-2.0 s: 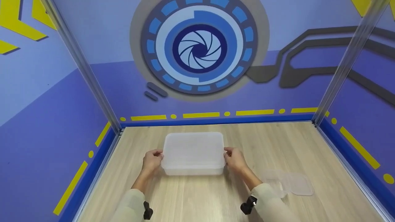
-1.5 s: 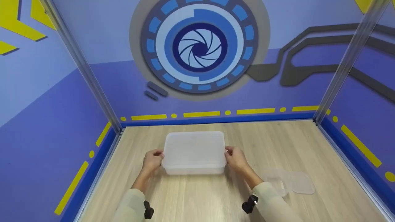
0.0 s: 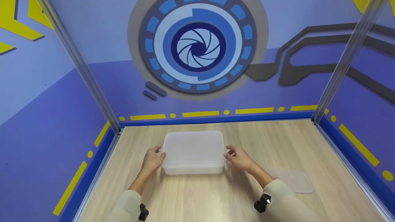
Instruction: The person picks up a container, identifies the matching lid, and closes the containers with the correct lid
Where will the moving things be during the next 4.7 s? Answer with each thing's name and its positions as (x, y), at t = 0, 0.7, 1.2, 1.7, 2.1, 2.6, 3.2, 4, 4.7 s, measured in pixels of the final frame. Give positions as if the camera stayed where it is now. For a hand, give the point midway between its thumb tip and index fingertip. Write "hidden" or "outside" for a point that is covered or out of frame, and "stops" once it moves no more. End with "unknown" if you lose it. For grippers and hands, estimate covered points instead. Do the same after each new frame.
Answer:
left hand: (165, 152) (189, 149) (194, 149) (203, 147) unknown
right hand: (228, 153) (232, 151) (236, 150) (244, 148) (249, 147) (254, 146) (261, 146) (269, 147) (275, 148)

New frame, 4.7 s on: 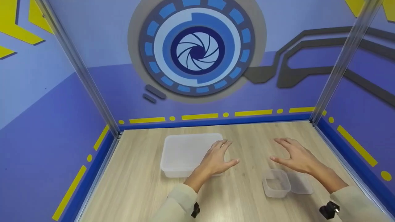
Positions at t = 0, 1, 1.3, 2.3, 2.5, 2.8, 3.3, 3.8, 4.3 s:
left hand: (237, 152) (247, 154) (250, 156) (274, 166) (278, 170) (283, 175) (280, 183) stops
right hand: (274, 150) (280, 150) (282, 151) (290, 160) (291, 162) (292, 167) (293, 175) (292, 185) (294, 189)

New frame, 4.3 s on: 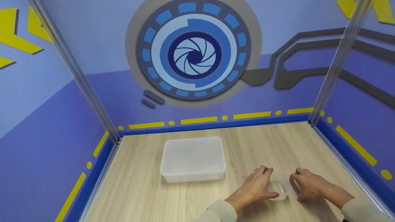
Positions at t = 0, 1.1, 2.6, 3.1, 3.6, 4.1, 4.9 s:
small translucent plastic container: (277, 186) (268, 183) (260, 175) stops
small translucent plastic lid: (300, 187) (301, 185) (299, 186) (295, 186) (293, 185) (286, 187) (274, 196)
left hand: (278, 183) (270, 180) (259, 173) (259, 172) (263, 172) (271, 187) (270, 201)
right hand: (295, 191) (295, 188) (292, 190) (290, 188) (288, 188) (284, 190) (282, 189)

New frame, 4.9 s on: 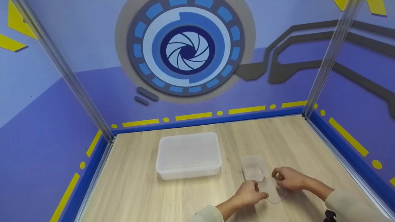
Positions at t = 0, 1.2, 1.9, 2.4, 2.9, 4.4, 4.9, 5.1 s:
small translucent plastic lid: (270, 190) (268, 191) (265, 192) (266, 191) (265, 186) (257, 166) (254, 159) (253, 158)
left hand: (266, 195) (259, 189) (254, 189) (253, 190) (253, 186) (248, 164) (245, 159) (244, 158)
right hand: (277, 182) (277, 183) (274, 184) (272, 184) (272, 178) (270, 164) (268, 160) (267, 159)

